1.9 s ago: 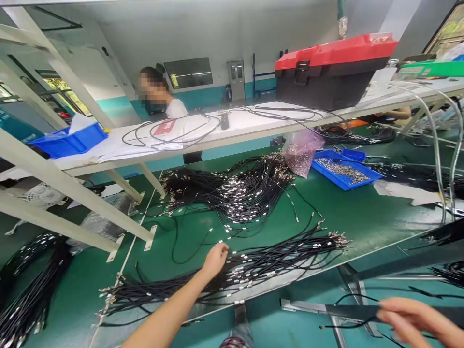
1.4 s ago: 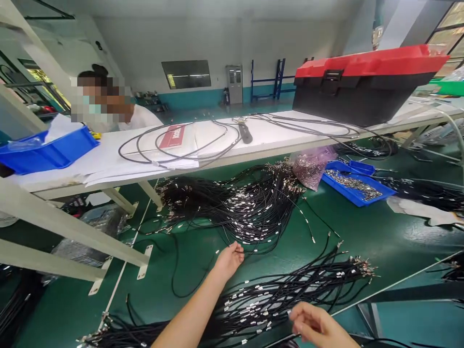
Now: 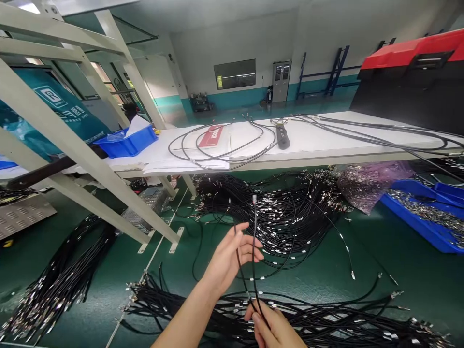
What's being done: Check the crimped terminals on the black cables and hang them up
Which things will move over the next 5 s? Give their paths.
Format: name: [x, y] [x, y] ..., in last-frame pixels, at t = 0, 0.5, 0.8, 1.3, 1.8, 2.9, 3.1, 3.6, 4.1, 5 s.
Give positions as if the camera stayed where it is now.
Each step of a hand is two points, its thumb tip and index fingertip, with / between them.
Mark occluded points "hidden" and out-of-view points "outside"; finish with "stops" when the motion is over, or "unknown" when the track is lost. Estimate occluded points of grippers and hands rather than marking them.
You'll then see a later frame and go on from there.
black cable with crimped terminals: [255, 285] [260, 288] [270, 286] [293, 308] [295, 327] [283, 334] [285, 341] [280, 338] [277, 334] [283, 331]
left hand: [241, 229]/[251, 227] [265, 275]/[272, 284] [252, 279]/[263, 285] [265, 284]/[265, 278] [260, 289]/[266, 268] [260, 257]/[260, 256] [264, 256]/[256, 269] [265, 251]/[258, 266] [265, 251]/[260, 264] [260, 251]/[254, 263]
right hand: [250, 313]/[244, 325] [263, 267]/[258, 254] [282, 242]/[272, 248] [268, 252]/[278, 271] [270, 253]/[279, 278] [264, 270]/[262, 286] [263, 275]/[261, 293] [265, 272]/[260, 281] [265, 272]/[263, 281] [283, 264]/[278, 271]

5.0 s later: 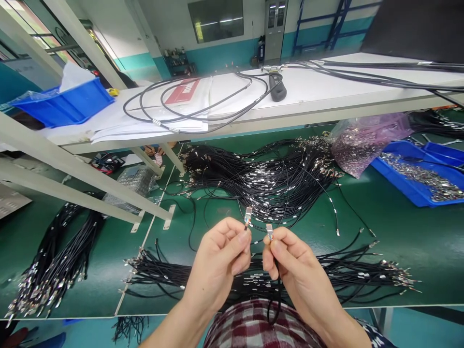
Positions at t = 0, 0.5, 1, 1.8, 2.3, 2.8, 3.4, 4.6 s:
black cable with crimped terminals: [274, 307] [262, 280] hidden hidden hidden hidden hidden hidden
black cable with crimped terminals: hidden hidden [207, 244] [231, 265] [282, 223] [296, 275] [297, 277] [252, 275]
left hand: [249, 226]/[242, 239] [108, 247]/[106, 255] [191, 240]/[189, 242] [240, 284]/[247, 289] [246, 271]/[251, 259] [264, 244]/[265, 253] [255, 261]/[264, 252] [243, 204]/[249, 210]

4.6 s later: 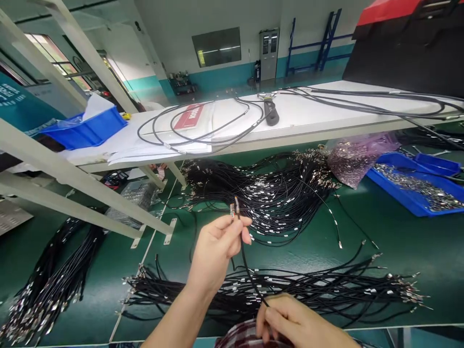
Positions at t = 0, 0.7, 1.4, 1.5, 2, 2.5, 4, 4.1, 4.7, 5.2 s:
black cable with crimped terminals: [255, 288] [260, 285] [261, 286] [261, 287] [262, 290] [263, 293] [270, 313] [270, 313] [266, 308] [269, 307]
left hand: [245, 218]/[251, 223] [272, 265]/[265, 279] [274, 272]/[270, 286] [274, 270]/[271, 286] [279, 271]/[275, 284] [278, 270]/[274, 284] [280, 271]/[268, 281] [278, 270]/[267, 281] [273, 264]/[264, 278] [276, 263]/[265, 276]
right hand: [262, 303]/[264, 335] [264, 234]/[277, 261] [268, 240]/[285, 268] [267, 244]/[284, 271] [266, 247]/[281, 275] [267, 243]/[281, 270] [272, 267]/[281, 271] [271, 264]/[280, 270] [269, 256]/[275, 270] [271, 259]/[277, 270]

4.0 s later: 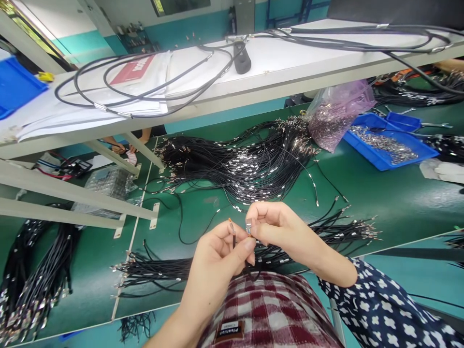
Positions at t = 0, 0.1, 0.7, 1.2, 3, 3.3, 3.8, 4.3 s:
black cable with crimped terminals: [250, 274] [250, 273] [246, 270] [248, 269] [272, 223] [257, 222] hidden hidden
black cable with crimped terminals: hidden hidden hidden hidden hidden [250, 211] [251, 226] [274, 244]
black cable with crimped terminals: hidden hidden hidden hidden hidden [253, 211] [255, 226] [277, 243]
left hand: [256, 236]/[245, 247] [254, 235]/[244, 247] [249, 231]/[241, 245] [252, 229]/[242, 244] [203, 222]/[202, 222] [249, 216]/[247, 210] [254, 230]/[251, 237] [218, 297]/[217, 305]
right hand: [248, 233]/[256, 236] [246, 231]/[255, 235] [244, 223]/[250, 236] [245, 227]/[253, 235] [330, 209]/[332, 211] [272, 222]/[270, 219] [287, 195]/[272, 203] [267, 221]/[270, 228]

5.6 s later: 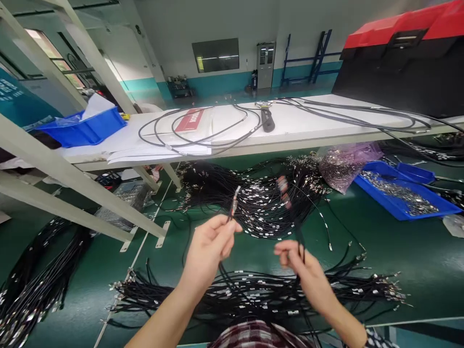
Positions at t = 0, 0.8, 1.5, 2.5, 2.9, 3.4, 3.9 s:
black cable with crimped terminals: [299, 266] [283, 246] [278, 249] [278, 256] [294, 248] [300, 254] [281, 262]
black cable with crimped terminals: [303, 266] [294, 248] [289, 250] [289, 257] [303, 248] [259, 293] [236, 270]
left hand: [236, 221]/[238, 231] [265, 277]/[266, 279] [267, 284]/[268, 291] [245, 292]/[248, 278] [246, 273]/[253, 275] [226, 255]/[237, 240] [207, 222]/[223, 224]
right hand: [290, 249]/[277, 249] [265, 251]/[271, 267] [269, 261]/[275, 277] [265, 267]/[278, 287] [276, 243]/[280, 262] [291, 215]/[282, 229] [286, 220]/[291, 209]

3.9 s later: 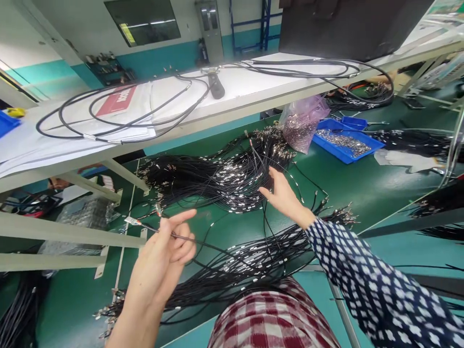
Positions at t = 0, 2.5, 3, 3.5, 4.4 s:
black cable with crimped terminals: [218, 249] outside [219, 268] [243, 248] [196, 270]
left hand: [172, 214]/[194, 211] outside unknown
right hand: [259, 189]/[263, 178] outside [286, 219]/[278, 221] [250, 222]/[249, 243] [201, 244]/[202, 240]

